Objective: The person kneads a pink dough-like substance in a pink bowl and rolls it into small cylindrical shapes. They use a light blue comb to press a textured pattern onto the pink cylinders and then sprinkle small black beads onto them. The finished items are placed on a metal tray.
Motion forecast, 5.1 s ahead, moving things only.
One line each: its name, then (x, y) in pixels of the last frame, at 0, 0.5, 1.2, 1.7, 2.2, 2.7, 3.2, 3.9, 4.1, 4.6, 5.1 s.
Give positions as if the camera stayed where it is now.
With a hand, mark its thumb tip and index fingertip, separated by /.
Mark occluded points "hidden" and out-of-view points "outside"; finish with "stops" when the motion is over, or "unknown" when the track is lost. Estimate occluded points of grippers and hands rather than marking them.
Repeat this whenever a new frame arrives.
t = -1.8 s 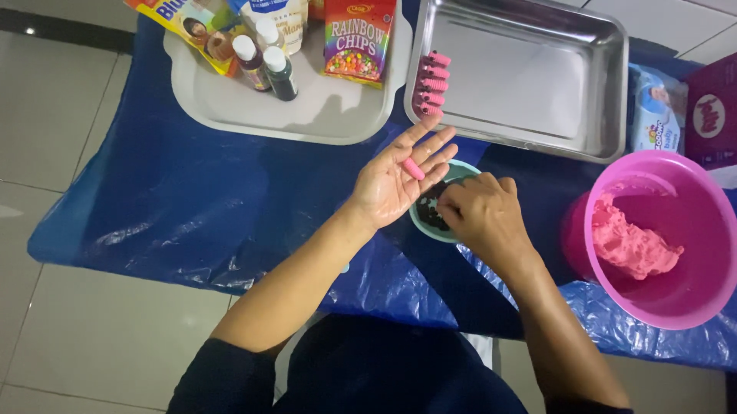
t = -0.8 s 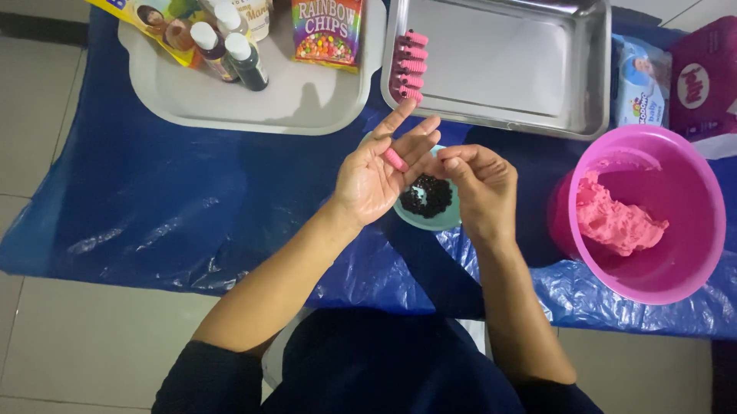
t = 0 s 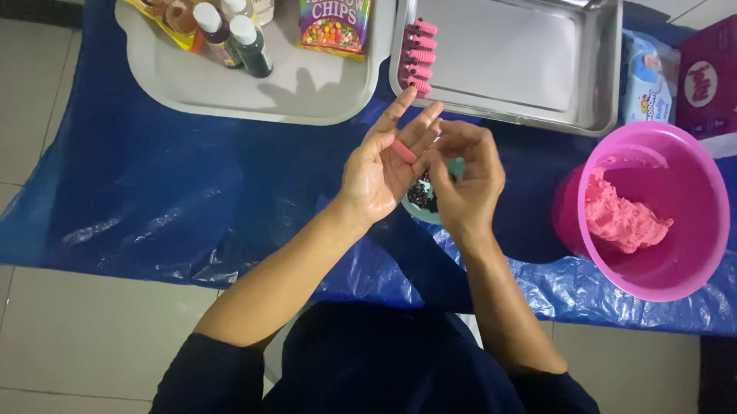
pink dough cylinder: (403, 151) (402, 150) (413, 152) (415, 151) (423, 160) (408, 163) (415, 162) (414, 166) (418, 165) (435, 170) (428, 168)
left hand: (396, 133)/(412, 91) (400, 138)/(411, 93) (404, 143)/(420, 98) (396, 131)/(412, 84) (399, 137)/(416, 85) (399, 139)/(416, 85) (398, 136)/(413, 88) (400, 140)/(415, 92) (401, 142)/(418, 92) (412, 151)/(431, 100) (411, 141)/(430, 104)
right hand: (432, 153)/(443, 126) (396, 157)/(410, 145) (403, 155)/(429, 137) (448, 181)/(445, 174) (426, 185)/(429, 182) (436, 176)/(442, 178) (432, 191)/(435, 190) (430, 193)/(435, 191) (428, 189)/(437, 195) (442, 170)/(448, 167) (416, 157)/(420, 155)

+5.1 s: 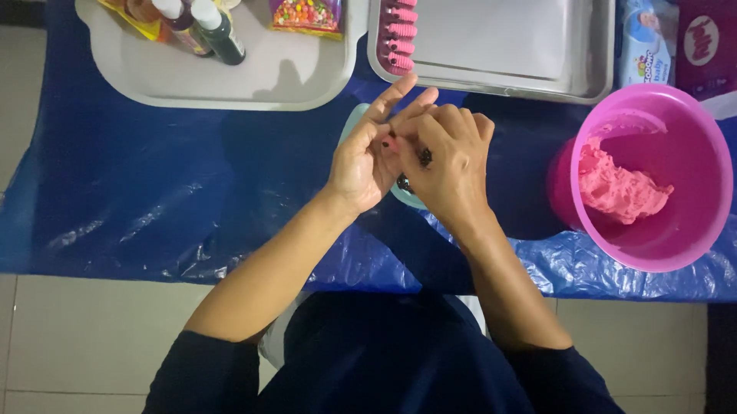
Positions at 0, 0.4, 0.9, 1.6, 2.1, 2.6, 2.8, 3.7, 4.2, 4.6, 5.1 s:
pink dough cylinder: (389, 145) (392, 142) (387, 138) (383, 143) outside outside outside outside stops
left hand: (391, 121)/(410, 80) (384, 123)/(408, 80) (378, 122)/(404, 69) (371, 126)/(387, 63) (283, 84)/(312, 41) (282, 77)/(315, 47) (283, 76)/(317, 47) (262, 98)/(296, 65) (398, 195)/(423, 149) (627, 263)/(649, 244) (608, 266)/(593, 238)
right hand: (397, 137)/(401, 135) (384, 140)/(397, 136) (391, 141)/(404, 128) (387, 154)/(394, 138) outside outside outside unknown

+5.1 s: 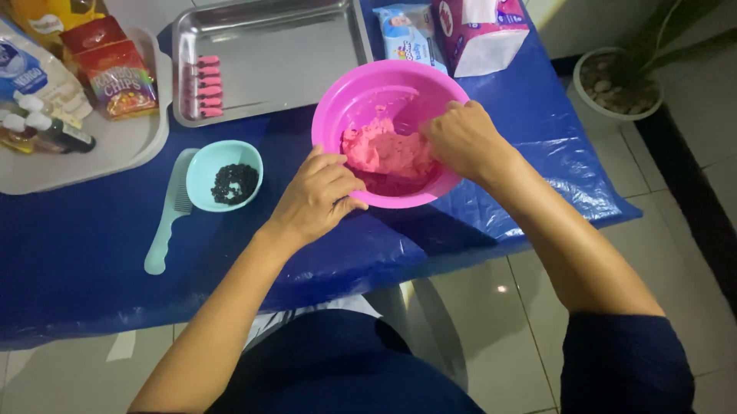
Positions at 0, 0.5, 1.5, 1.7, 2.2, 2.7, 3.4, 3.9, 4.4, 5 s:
pink dough cylinder: hidden hidden hidden (257, 136) (210, 123) hidden hidden hidden (135, 135) (141, 140)
left hand: (369, 208)/(362, 190) (363, 208)/(358, 189) (267, 91)/(306, 83) (261, 98)/(294, 87) (170, 74)/(216, 60) (68, 72)/(107, 41) (74, 77)/(118, 46) (90, 101)/(171, 74) (106, 100)/(150, 82) (138, 128)/(140, 83)
right hand: (430, 149)/(444, 143) (417, 130)/(418, 124) (273, 128)/(283, 100) (250, 150)/(244, 115) (261, 185)/(294, 113) (60, 145)/(63, 57) (61, 121)/(78, 49) (48, 165)/(38, 93) (45, 69)/(61, 0) (104, 30)/outside

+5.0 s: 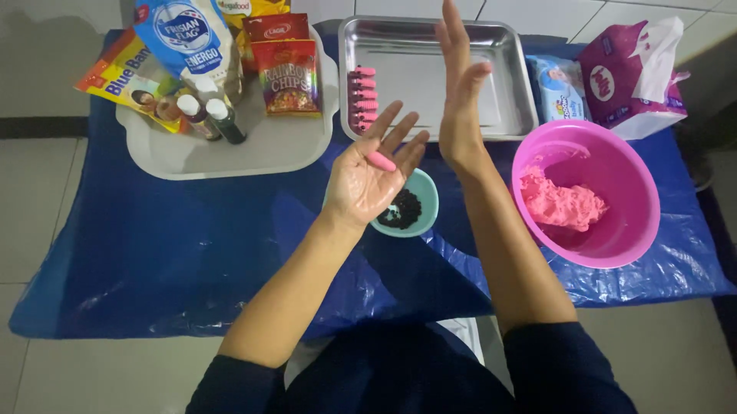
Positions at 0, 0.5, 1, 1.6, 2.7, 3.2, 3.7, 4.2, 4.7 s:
pink dough cylinder: (381, 161) (381, 167) (380, 173) (377, 179) (440, 157) (437, 163) (429, 145) (403, 175) (397, 171)
light blue comb: (332, 202) (332, 202) (332, 202) (332, 202) (336, 209) (322, 226) (394, 184) (412, 188) (397, 177)
left hand: (386, 150)/(398, 105) (357, 138)/(399, 110) (360, 140)/(394, 109) (366, 150)/(390, 125) (350, 207)/(329, 168) (332, 207)/(319, 169) (367, 154)/(371, 134) (376, 162)/(388, 142) (367, 163)/(381, 140)
right hand: (483, 76)/(447, 7) (333, 166)/(328, 83) (463, 135)/(417, 64) (363, 137)/(379, 70) (429, 162)/(436, 153) (432, 168)/(435, 155) (421, 153)/(426, 144) (415, 130)/(406, 114) (390, 188)/(389, 176)

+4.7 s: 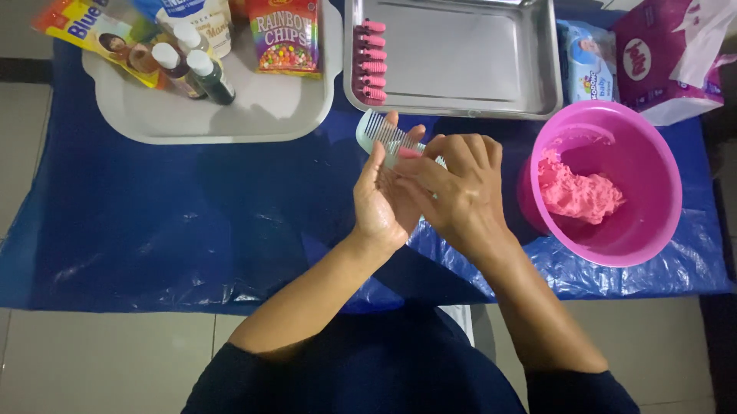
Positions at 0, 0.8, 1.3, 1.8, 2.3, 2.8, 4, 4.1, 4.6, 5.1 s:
pink dough cylinder: (410, 154) (459, 181) (463, 193) (447, 186) (430, 178) (407, 174) (440, 180) (417, 188) (374, 189) (337, 160)
light blue comb: (409, 161) (480, 199) (480, 205) (418, 182) (441, 200) (408, 200) (334, 204) stops
left hand: (376, 142)/(393, 116) (425, 161)/(448, 139) (432, 175)/(450, 144) (399, 174)/(429, 142) (387, 171)/(412, 141) (357, 180)/(391, 156) (326, 202)/(306, 164) (334, 195)/(342, 155) (366, 168)/(398, 129) (342, 148)/(365, 107)
right hand: (401, 175)/(401, 161) (615, 211)/(589, 180) (520, 146)/(526, 85) (406, 133)/(430, 59) (470, 114)/(475, 78) (419, 196)/(421, 180) (444, 188)/(447, 179) (421, 198)/(424, 187) (379, 197)/(380, 175) (436, 170)/(438, 169)

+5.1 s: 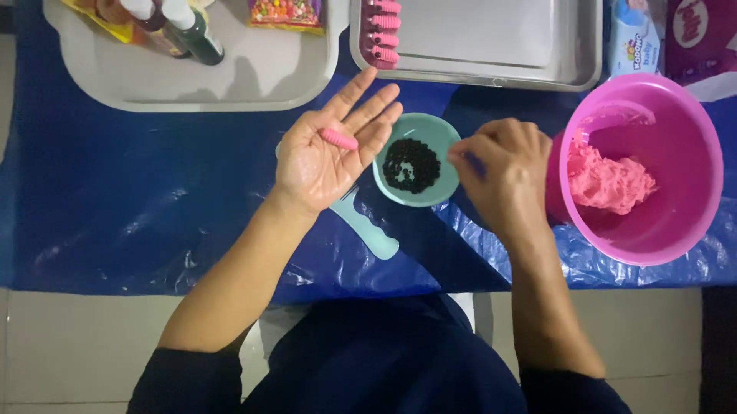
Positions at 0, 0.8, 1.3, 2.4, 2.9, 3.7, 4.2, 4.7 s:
pink dough cylinder: (339, 138) (334, 143) (336, 144) (338, 145) (338, 146) (344, 151) (341, 155) (332, 149)
left hand: (345, 125)/(372, 74) (331, 123)/(363, 80) (331, 122)/(364, 81) (335, 118)/(364, 82) (333, 120)/(364, 83) (341, 123)/(372, 91) (346, 129)/(380, 93) (316, 113)/(363, 79)
right hand: (451, 151)/(454, 150) (416, 166)/(425, 155) (419, 145)/(423, 150) (409, 160)/(411, 156) (416, 154)/(417, 156) (344, 152)/(344, 151) (345, 154)/(358, 142) (449, 129)/(443, 133)

